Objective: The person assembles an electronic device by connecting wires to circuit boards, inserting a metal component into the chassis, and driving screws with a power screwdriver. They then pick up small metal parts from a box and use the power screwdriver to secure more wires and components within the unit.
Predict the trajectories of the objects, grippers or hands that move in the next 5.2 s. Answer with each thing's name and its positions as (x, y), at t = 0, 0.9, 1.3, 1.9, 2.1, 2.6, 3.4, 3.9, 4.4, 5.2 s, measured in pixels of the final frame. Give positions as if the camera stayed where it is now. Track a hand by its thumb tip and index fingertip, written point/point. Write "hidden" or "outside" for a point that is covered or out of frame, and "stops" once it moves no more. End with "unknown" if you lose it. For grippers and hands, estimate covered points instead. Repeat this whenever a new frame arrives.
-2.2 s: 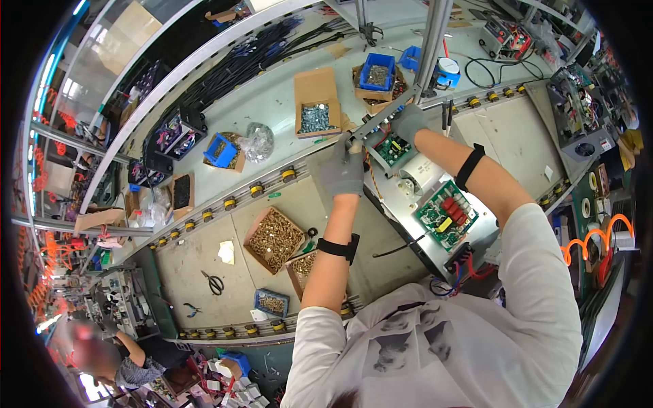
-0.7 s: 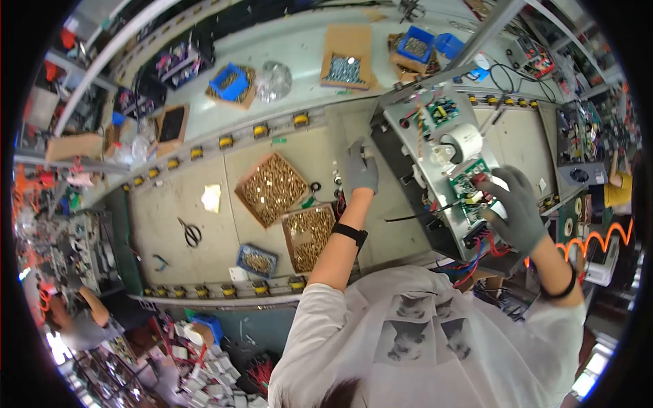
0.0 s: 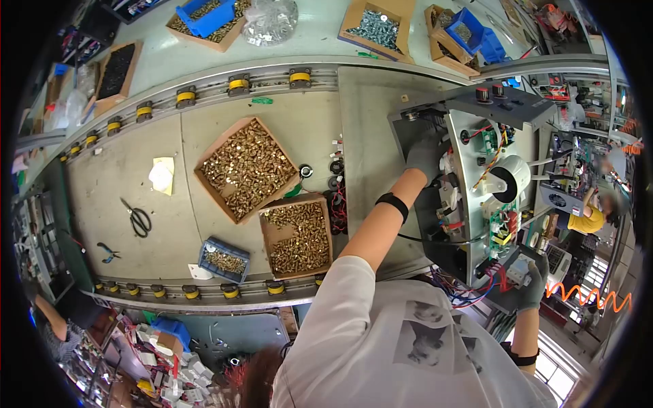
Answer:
gray ribbon cable with white connector: hidden (416, 178) (443, 158) (448, 148) hidden hidden hidden hidden hidden hidden
left hand: (436, 155)/(449, 138) (423, 167)/(434, 155) (442, 160)/(436, 147) (445, 147)/(449, 134) (445, 143)/(450, 129) (447, 150)/(454, 132) (438, 139)/(445, 119) (455, 144)/(458, 126) (452, 141)/(454, 124) (442, 146)/(446, 131)
right hand: (533, 265)/(541, 254) (542, 263)/(557, 236) (471, 162)/(463, 141) (479, 146)/(478, 147) (476, 149)/(476, 151) (474, 149)/(474, 151) (474, 149)/(472, 151) (471, 148)/(471, 151) (472, 149)/(475, 157) (471, 142)/(470, 145)

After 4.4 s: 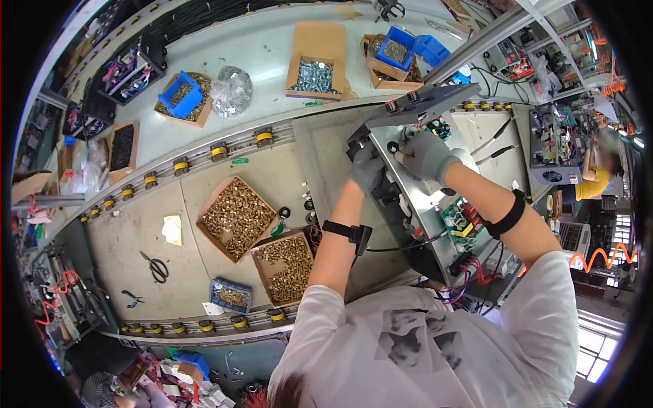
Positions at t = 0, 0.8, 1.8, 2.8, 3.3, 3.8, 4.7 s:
gray ribbon cable with white connector: hidden hidden (401, 137) (416, 136) (418, 136) (419, 138) (412, 139)
left hand: (390, 156)/(391, 141) (385, 163)/(387, 149) (379, 155)/(380, 146) (385, 146)/(379, 146) (414, 153)/(400, 144) (412, 137)/(394, 137) (386, 138)/(389, 148)
right hand: (401, 157)/(409, 164) (399, 152)/(404, 155) (398, 145)/(403, 130) (473, 149)/(470, 143) (440, 135)/(425, 127) (432, 135)/(421, 129) (427, 135)/(409, 125)

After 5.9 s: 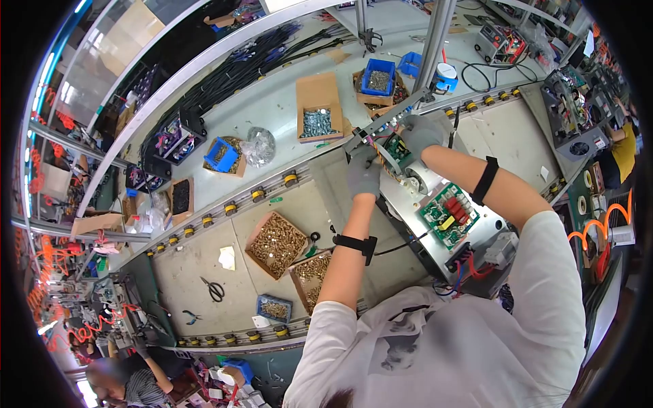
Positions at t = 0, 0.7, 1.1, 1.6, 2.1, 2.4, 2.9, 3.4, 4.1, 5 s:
left hand: (377, 162)/(374, 151) (373, 156)/(373, 149) (374, 158)/(372, 148) (373, 151)/(373, 144) (393, 143)/(388, 142) (397, 136)/(390, 134) (398, 134)/(389, 128) (387, 135)/(383, 138) (379, 137)/(367, 126) (370, 129)/(369, 114)
right hand: (401, 131)/(406, 123) (399, 130)/(405, 120) (395, 126)/(407, 124) (392, 130)/(412, 128) (393, 134)/(406, 127) (399, 139)/(405, 132) (398, 137)/(396, 131) (396, 143)/(395, 136) (390, 134)/(401, 129) (391, 135)/(402, 129)

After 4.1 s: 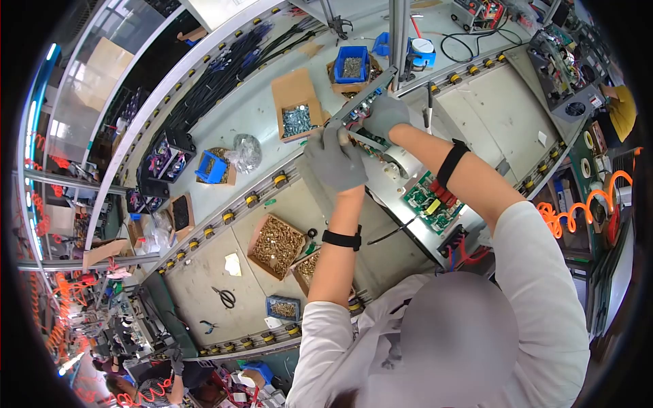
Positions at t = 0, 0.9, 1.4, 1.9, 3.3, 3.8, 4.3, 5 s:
left hand: (344, 130)/(331, 121) (336, 122)/(332, 108) (339, 121)/(331, 109) (341, 123)/(332, 112) (339, 120)/(329, 114) (341, 120)/(331, 116) (356, 121)/(348, 104) (371, 120)/(356, 89)
right hand: (363, 122)/(376, 115) (365, 123)/(377, 115) (366, 121)/(379, 114) (364, 119)/(379, 113) (362, 126)/(376, 114) (362, 121)/(381, 100) (374, 127)/(380, 110) (445, 141)/(441, 130)

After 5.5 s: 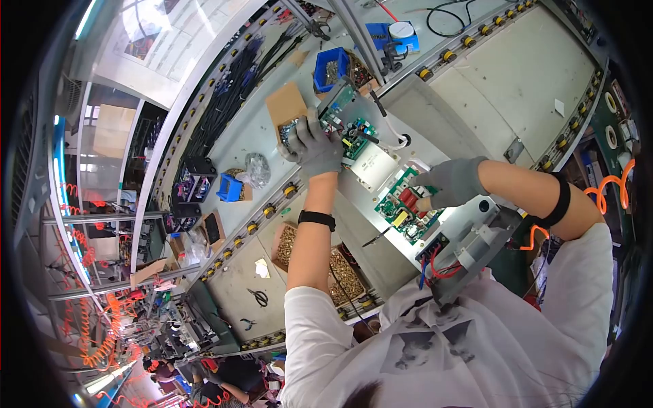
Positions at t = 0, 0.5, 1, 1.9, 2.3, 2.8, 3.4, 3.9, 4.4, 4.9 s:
open metal device chassis with circuit boards: (391, 184) (389, 187) (391, 192) (397, 230) (402, 220) stops
left hand: (337, 131)/(312, 112) (331, 131)/(316, 110) (317, 135)/(304, 111) (313, 270)/(292, 255) (337, 276)/(337, 264) (333, 268)/(331, 263) (329, 251)/(314, 228) (327, 254)/(313, 228) (329, 252)/(309, 230) (340, 272)/(329, 257)
right hand: (419, 206)/(419, 183) (434, 241)/(418, 189) (440, 312)/(439, 287) (348, 261)/(333, 239) (357, 276)/(357, 268) (336, 228)/(337, 221) (334, 222)/(333, 219) (329, 219)/(326, 216) (333, 231)/(330, 218) (344, 271)/(347, 258)

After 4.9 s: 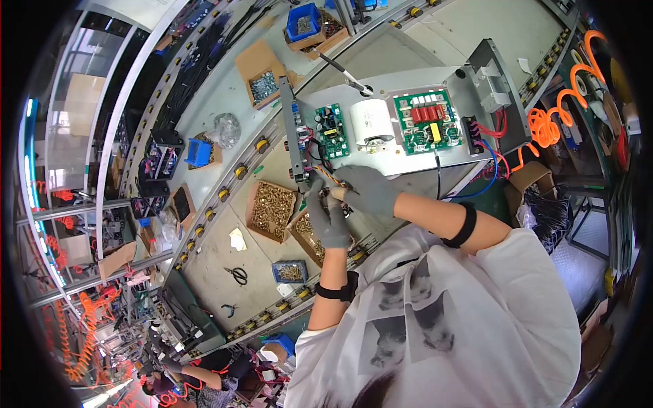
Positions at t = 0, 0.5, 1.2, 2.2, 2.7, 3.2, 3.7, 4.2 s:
orange and black twisted wire: (324, 173) (360, 168) (321, 168) hidden hidden hidden hidden hidden
left hand: (331, 196)/(317, 181) (353, 178)/(348, 164) (340, 184)/(332, 175) (309, 178)/(291, 151) (302, 181)/(291, 150) stops
right hand: (336, 192)/(338, 179) (365, 175)/(361, 157) (349, 178)/(348, 166) (317, 148)/(316, 147) (308, 153)/(314, 152) (313, 151)/(314, 150) (312, 152)/(313, 152) (307, 154)/(312, 153)

